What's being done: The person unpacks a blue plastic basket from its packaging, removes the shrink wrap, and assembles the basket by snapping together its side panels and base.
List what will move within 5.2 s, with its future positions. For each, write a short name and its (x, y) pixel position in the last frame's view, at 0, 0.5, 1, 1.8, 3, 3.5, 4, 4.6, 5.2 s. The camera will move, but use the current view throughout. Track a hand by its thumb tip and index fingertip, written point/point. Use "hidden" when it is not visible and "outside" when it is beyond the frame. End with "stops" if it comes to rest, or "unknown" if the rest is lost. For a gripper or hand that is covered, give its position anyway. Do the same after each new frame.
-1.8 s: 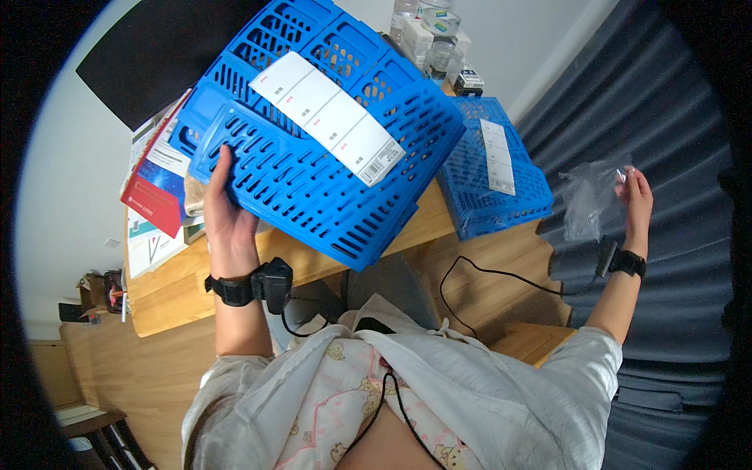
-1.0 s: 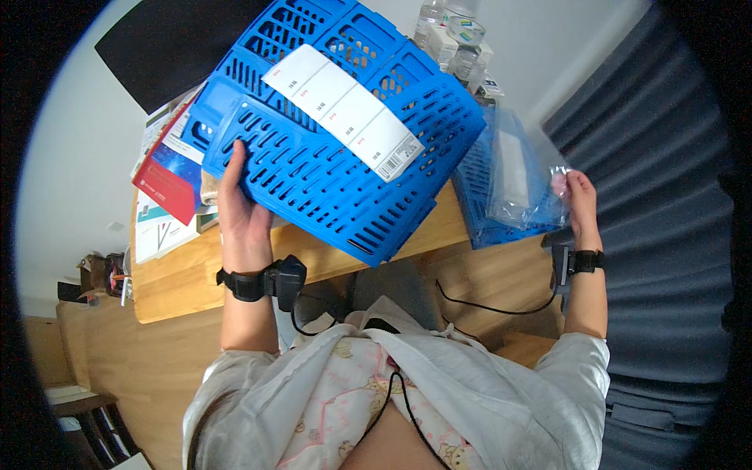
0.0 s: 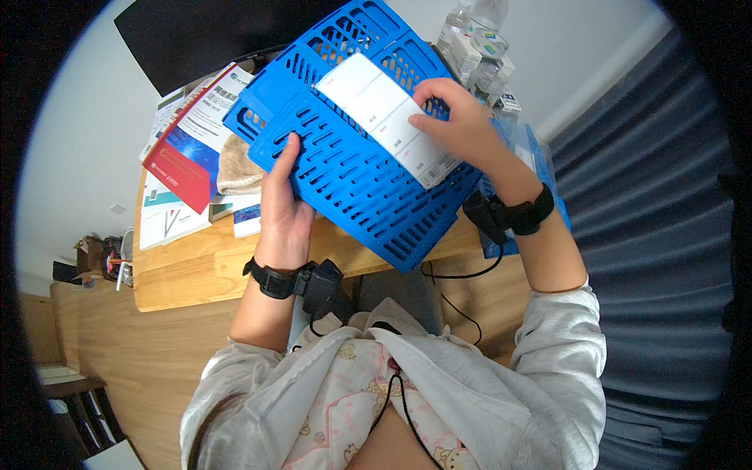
white label sheet: (388, 117) (530, 168) (501, 205) (491, 195) stops
large blue grid base panel: (382, 56) (363, 76) (356, 73) (361, 74) (344, 76) (348, 64) (417, 43) (447, 67) (452, 103)
blue L-shaped slotted panel: (378, 188) (370, 174) (367, 175) (372, 174) (373, 167) (411, 159) (504, 108) (555, 128) (545, 99)
narrow blue rectangular panel: (294, 76) (308, 99) (310, 103) (313, 103) (296, 115) (323, 105) (387, 109) (450, 120) (453, 148)
left hand: (293, 134)/(301, 123) (269, 139)/(277, 125) (261, 138)/(270, 126) (263, 137)/(275, 125) (240, 154)/(251, 141) (278, 169)/(296, 154) (261, 183)/(274, 156) (319, 139)/(312, 105) (402, 113)/(373, 57)
right hand: (412, 119)/(415, 102) (545, 149)/(539, 147) (505, 181)/(495, 178) (545, 175)/(545, 161) (423, 166)/(427, 138) (466, 144)/(474, 119) (568, 107)/(583, 86) (589, 111)/(597, 74) (586, 84)/(576, 30)

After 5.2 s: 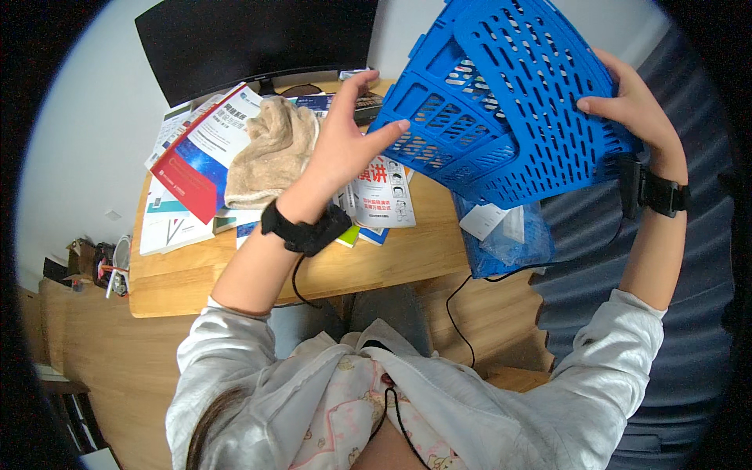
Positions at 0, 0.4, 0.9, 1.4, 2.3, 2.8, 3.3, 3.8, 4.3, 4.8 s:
large blue grid base panel: (452, 123) (481, 58) (459, 58) (464, 126) (457, 160) (452, 158) stops
blue L-shaped slotted panel: (543, 117) (562, 137) (465, 157) (454, 199) (424, 207) (412, 208) (413, 207) (412, 203) (410, 191) (395, 175)
narrow blue rectangular panel: (452, 168) (478, 107) (425, 79) (434, 126) (426, 157) (421, 158) stops
left hand: (403, 131)/(376, 75) (414, 175)/(422, 176) (424, 160)/(426, 146) (420, 183)/(412, 167) (399, 186)/(397, 181) (395, 177)/(396, 181) (381, 162)/(391, 171) (383, 168)/(391, 173) (377, 157)/(382, 148) (345, 143)/(351, 131)
right hand: (583, 101)/(573, 48) (594, 116)/(597, 98) (518, 165)/(518, 146) (486, 214)/(488, 202) (479, 253)/(473, 249) (465, 249)/(456, 188) (465, 248)/(453, 189) (467, 245)/(459, 186) (483, 220)/(488, 171) (631, 251)/(617, 184)

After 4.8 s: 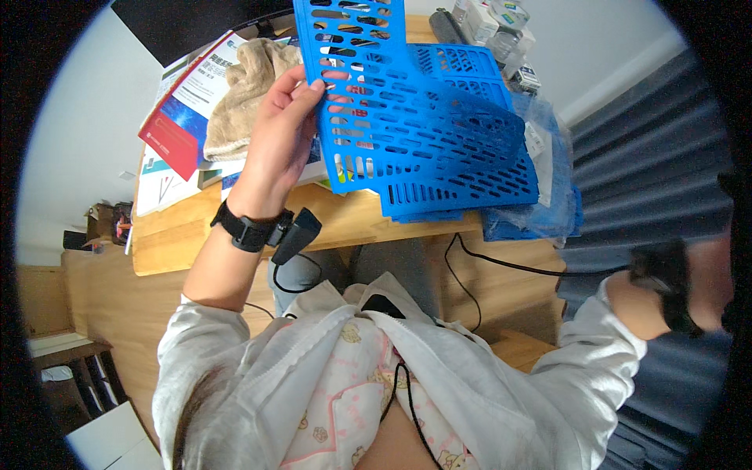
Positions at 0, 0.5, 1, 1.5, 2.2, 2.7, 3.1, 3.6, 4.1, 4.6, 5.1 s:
blue L-shaped slotted panel: (388, 117) (371, 119) (368, 132) (344, 146) (302, 164) (285, 179) (277, 190) (276, 202) (275, 202) (316, 178) (316, 164)
blue L-shaped slotted panel: (429, 186) (429, 186) (429, 186) (429, 186) (429, 186) (429, 186) (417, 148) (414, 143) (441, 104) (377, 66) (366, 95)
left hand: (316, 82)/(326, 67) (299, 86)/(309, 73) (284, 97)/(294, 79) (261, 92)/(271, 80) (227, 113)/(239, 95) (214, 127)/(223, 101) (205, 138)/(212, 117) (201, 148)/(208, 127) (203, 147)/(213, 126) (234, 121)/(249, 101) (244, 134)/(254, 117)
right hand: (703, 296)/(713, 177) (568, 441)/(525, 434) (565, 427)/(527, 423) (548, 430)/(504, 454) (477, 154)/(483, 106) (475, 158)/(477, 129) (483, 149)/(486, 122) (496, 133)/(494, 113) (525, 91)/(518, 87) (476, 63)/(473, 58) (417, 81)/(422, 78)

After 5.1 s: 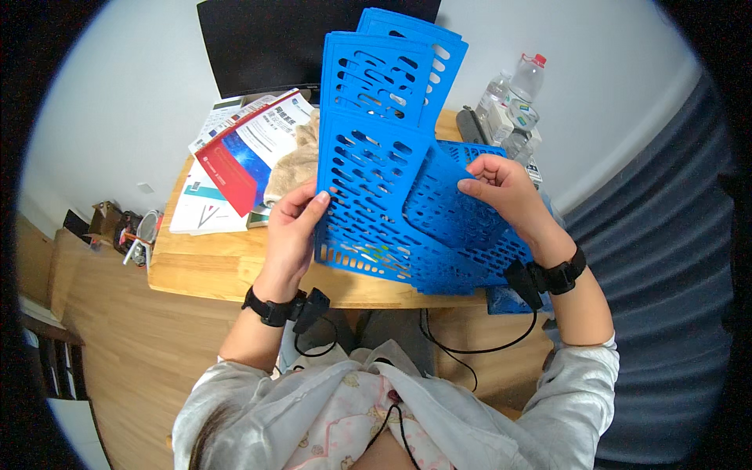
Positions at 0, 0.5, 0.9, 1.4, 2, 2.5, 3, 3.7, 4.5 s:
blue L-shaped slotted panel: (376, 235) (342, 234) (269, 237) (254, 246) (265, 202) (244, 203) (248, 205) (263, 212) (253, 219)
blue L-shaped slotted panel: (441, 194) (405, 182) (389, 114) (310, 142) (304, 161) stops
blue L-shaped slotted panel: (376, 76) (325, 75) (285, 181) (275, 194) (283, 131) (297, 110) (307, 137) stops
blue L-shaped slotted panel: (464, 268) (464, 268) (464, 268) (464, 268) (464, 268) (464, 268) (464, 268) (446, 224) (401, 122)
left hand: (322, 195)/(331, 184) (282, 192)/(287, 175) (212, 212)/(217, 196) (191, 214)/(199, 199) (196, 171)/(209, 159) (167, 173)/(181, 163) (170, 174)/(185, 164) (182, 177)/(194, 165) (177, 187)/(187, 174)
right hand: (461, 185)/(465, 183) (432, 165)/(430, 167) (442, 106)/(436, 104) (346, 121)/(344, 119) (367, 126)/(353, 118) (372, 104)/(368, 97) (404, 112)/(401, 108) (488, 242)/(496, 225) (474, 123)/(468, 116)

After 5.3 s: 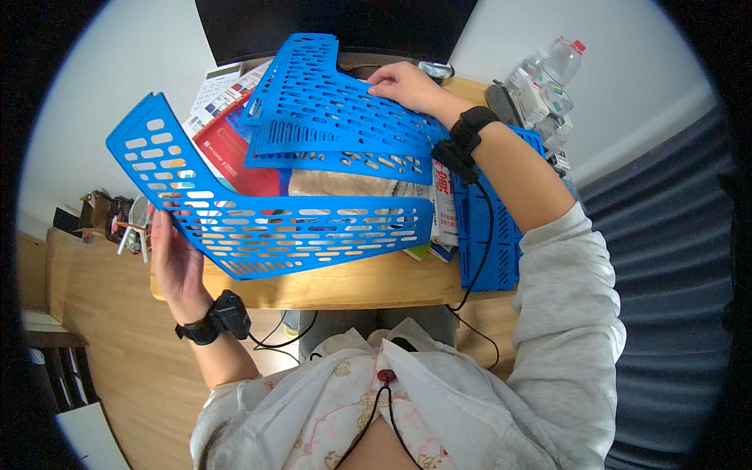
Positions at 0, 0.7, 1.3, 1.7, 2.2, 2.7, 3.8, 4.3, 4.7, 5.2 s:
blue L-shaped slotted panel: (253, 233) (253, 236) (277, 239) (321, 247) (329, 248) (332, 231) (283, 134) (287, 116) (304, 120) (304, 120)
blue L-shaped slotted panel: (320, 108) (334, 91) (311, 52) stops
narrow blue rectangular panel: (476, 223) (476, 223) (476, 223) (476, 223) (489, 198) (487, 200) (540, 193) (551, 204) (543, 203) (509, 193)
left hand: (158, 218)/(162, 196) (159, 219)/(164, 193) (168, 203)/(176, 180) (203, 189)/(220, 160) (215, 192)/(228, 162) (224, 178)/(237, 151) (186, 119)/(199, 105) (209, 118)/(220, 107) (213, 124)/(218, 112) (466, 245)/(467, 202)
right hand: (367, 92)/(366, 85) (387, 65)/(396, 64) (489, 124)/(482, 112) (525, 206)/(530, 202) (491, 223)/(518, 196) (499, 220)/(517, 204) (558, 190)/(550, 181) (569, 204)/(563, 193) (559, 206)/(553, 194) (525, 208)/(521, 194)

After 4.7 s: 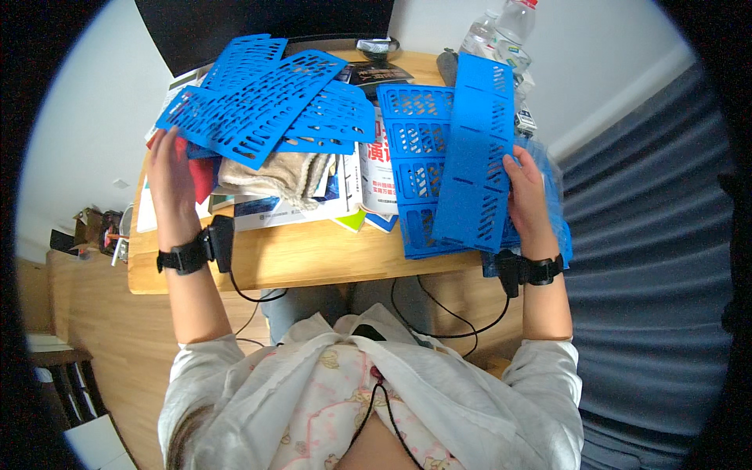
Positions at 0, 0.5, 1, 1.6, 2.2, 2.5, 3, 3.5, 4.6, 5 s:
narrow blue rectangular panel: (478, 153) (434, 145) (402, 162) (476, 189) (466, 202) (464, 198) (468, 202) (454, 182) (454, 190) (446, 187)
left hand: (171, 128)/(176, 118) (384, 198)/(388, 159) (350, 218)/(350, 172) (339, 229)/(368, 210) (351, 227)/(386, 208) (345, 225)/(352, 155) (336, 209)/(350, 168) (321, 186)/(323, 200) (323, 202)/(327, 199) (331, 224)/(332, 202)
right hand: (506, 157)/(500, 147) (462, 162)/(460, 150) (441, 184)/(435, 176) (590, 175)/(526, 158) (566, 200)/(555, 183) (557, 199)/(546, 182) (562, 199)/(549, 182) (548, 192)/(537, 198) (559, 176)/(549, 180) (545, 172)/(518, 160)

